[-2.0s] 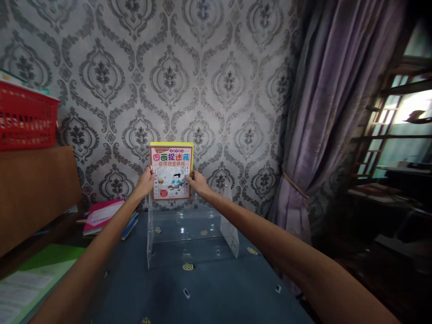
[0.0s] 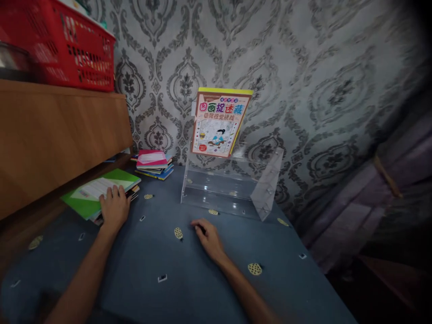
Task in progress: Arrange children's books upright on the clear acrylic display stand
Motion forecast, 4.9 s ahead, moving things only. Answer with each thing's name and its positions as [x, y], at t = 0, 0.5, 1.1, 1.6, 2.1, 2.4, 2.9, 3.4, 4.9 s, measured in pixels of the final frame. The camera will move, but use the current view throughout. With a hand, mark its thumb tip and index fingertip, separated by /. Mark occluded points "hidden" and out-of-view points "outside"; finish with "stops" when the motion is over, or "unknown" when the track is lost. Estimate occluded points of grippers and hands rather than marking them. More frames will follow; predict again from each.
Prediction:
pink children's book with tiger and fox: [152, 157] [152, 157] [152, 157] [155, 156] [155, 157] [154, 163] [155, 188] [169, 244] [198, 291]
left hand: [130, 195]/[122, 186] [128, 194]/[121, 187] [148, 171]/[148, 162] [149, 167]/[151, 167] [148, 168]/[150, 169] [144, 177]/[150, 176] [145, 205]/[150, 204] [157, 281]/[165, 269] [212, 263]/[215, 243]
right hand: [196, 226]/[190, 227] [196, 227]/[189, 227] [196, 226]/[189, 226] [197, 225]/[190, 225] [197, 225]/[190, 225] [197, 224]/[190, 225] [196, 226]/[190, 225] [198, 225]/[191, 224] [213, 254]/[214, 237]

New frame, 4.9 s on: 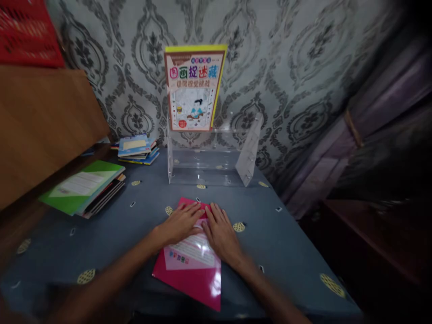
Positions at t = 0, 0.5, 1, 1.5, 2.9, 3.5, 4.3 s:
pink children's book with tiger and fox: [191, 252] [199, 237] [203, 226] [205, 224] [195, 226] [194, 225] [199, 230]
left hand: [201, 228]/[203, 211] [173, 211]/[170, 210] [170, 221]/[166, 224] [176, 207]/[179, 200] [176, 219]/[176, 210] [178, 219]/[177, 212] [191, 259]/[200, 243]
right hand: [202, 221]/[203, 207] [192, 207]/[183, 199] [177, 214]/[169, 199] [187, 233]/[182, 204] [209, 213]/[205, 206] [213, 220]/[219, 205] [221, 269]/[215, 245]

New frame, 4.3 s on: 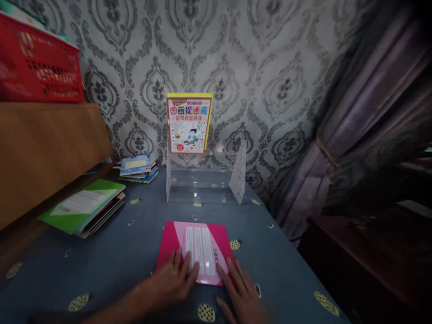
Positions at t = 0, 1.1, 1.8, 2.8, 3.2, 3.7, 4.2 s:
pink children's book with tiger and fox: [196, 251] [172, 237] [177, 243] stops
right hand: [220, 295]/[213, 266] [192, 220]/[192, 216] [179, 228]/[170, 221] [192, 214]/[187, 209] [199, 212]/[193, 202] stops

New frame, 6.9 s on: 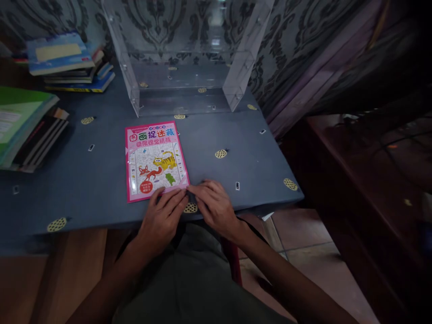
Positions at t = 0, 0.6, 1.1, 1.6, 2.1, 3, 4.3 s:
left hand: [179, 207]/[190, 198] [173, 209]/[185, 199] [156, 214]/[167, 203] [134, 218]/[144, 210] [133, 222]/[144, 209] [143, 207]/[155, 193] [141, 145]/[139, 137]
right hand: [198, 196]/[182, 184] [189, 200]/[176, 190] [187, 201]/[178, 192] [188, 201]/[178, 193] [133, 234]/[135, 202] [186, 207]/[178, 194] [178, 188]/[170, 186]

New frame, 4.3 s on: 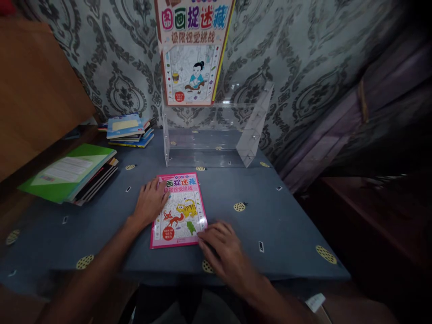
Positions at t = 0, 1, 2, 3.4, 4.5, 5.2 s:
pink children's book with tiger and fox: [178, 209] [178, 209] [178, 209] [178, 209] [178, 207] [175, 199]
left hand: [168, 191]/[166, 183] [167, 192]/[166, 183] [191, 194]/[197, 187] [199, 243]/[208, 241] [163, 191]/[162, 188] [150, 177]/[151, 176]
right hand: [200, 240]/[192, 236] [171, 183]/[173, 177] [194, 174]/[190, 168] [181, 190]/[188, 180] [183, 192]/[190, 179] [196, 187]/[191, 187]

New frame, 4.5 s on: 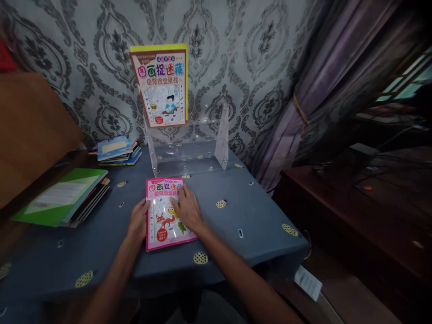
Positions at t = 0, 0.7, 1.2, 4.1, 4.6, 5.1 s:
pink children's book with tiger and fox: [169, 212] [164, 203] [166, 197] [222, 58] [225, 64] [218, 74]
left hand: [154, 200]/[154, 198] [141, 188]/[142, 188] [141, 191]/[142, 188] unknown
right hand: [172, 198]/[178, 187] [180, 190]/[178, 193] [185, 191]/[185, 196] [238, 62]/[235, 64] [236, 69]/[233, 71] [228, 75]/[227, 73]

